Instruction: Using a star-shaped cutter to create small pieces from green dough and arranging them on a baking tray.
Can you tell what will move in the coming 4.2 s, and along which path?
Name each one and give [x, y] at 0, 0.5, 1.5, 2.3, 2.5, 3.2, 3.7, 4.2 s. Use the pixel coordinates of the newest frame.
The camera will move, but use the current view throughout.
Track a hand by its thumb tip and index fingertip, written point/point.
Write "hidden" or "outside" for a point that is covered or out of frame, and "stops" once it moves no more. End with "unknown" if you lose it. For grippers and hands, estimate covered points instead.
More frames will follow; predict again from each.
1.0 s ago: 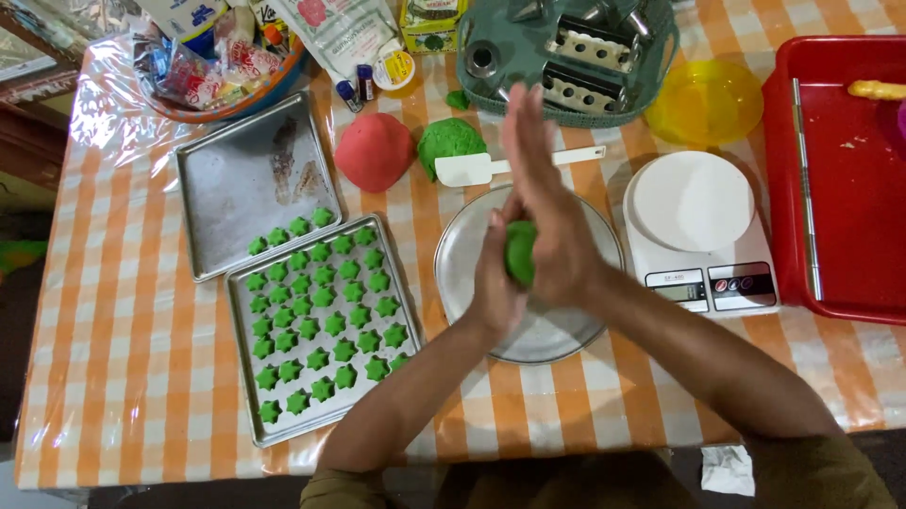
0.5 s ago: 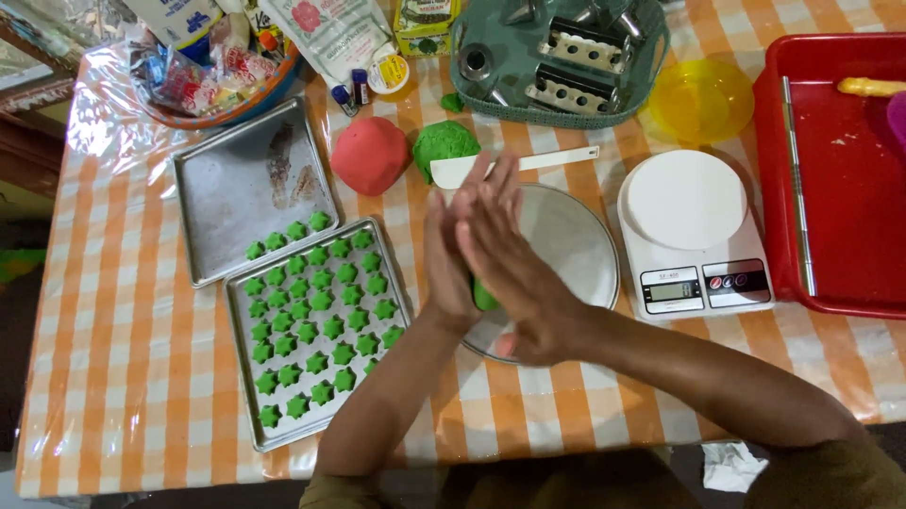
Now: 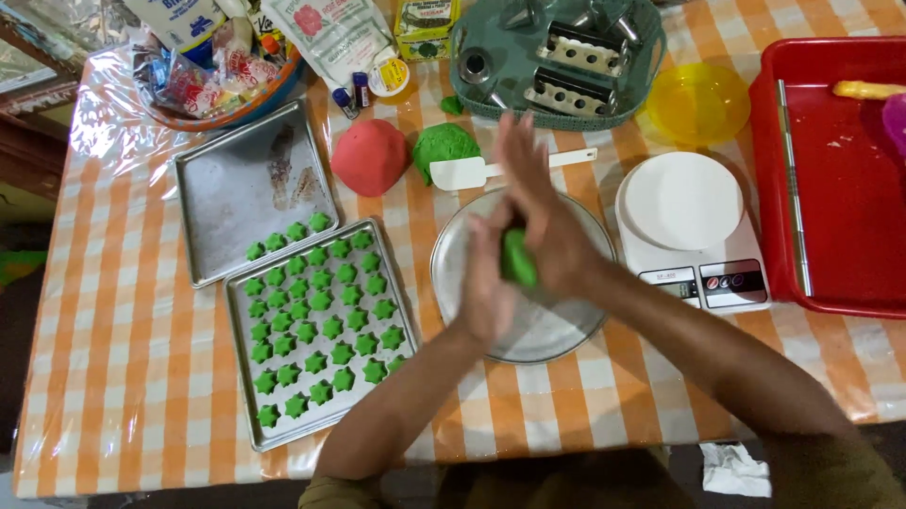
smooth green dough ball: [518, 257] [496, 256] [523, 256] [511, 284] [500, 273] [491, 281] [526, 275] [491, 301]
left hand: [476, 219]/[531, 183] [472, 217]/[498, 172] [493, 253]/[506, 183] [479, 249]/[523, 230] [446, 256]/[483, 165] [428, 251]/[456, 168] [501, 271]/[503, 205] [444, 236]/[485, 198]
right hand: [490, 237]/[507, 131] [510, 269]/[479, 147] [563, 262]/[508, 142] [540, 314]/[490, 177] [523, 287]/[487, 173] [516, 324]/[477, 198] [562, 283]/[508, 132] [515, 383]/[470, 236]

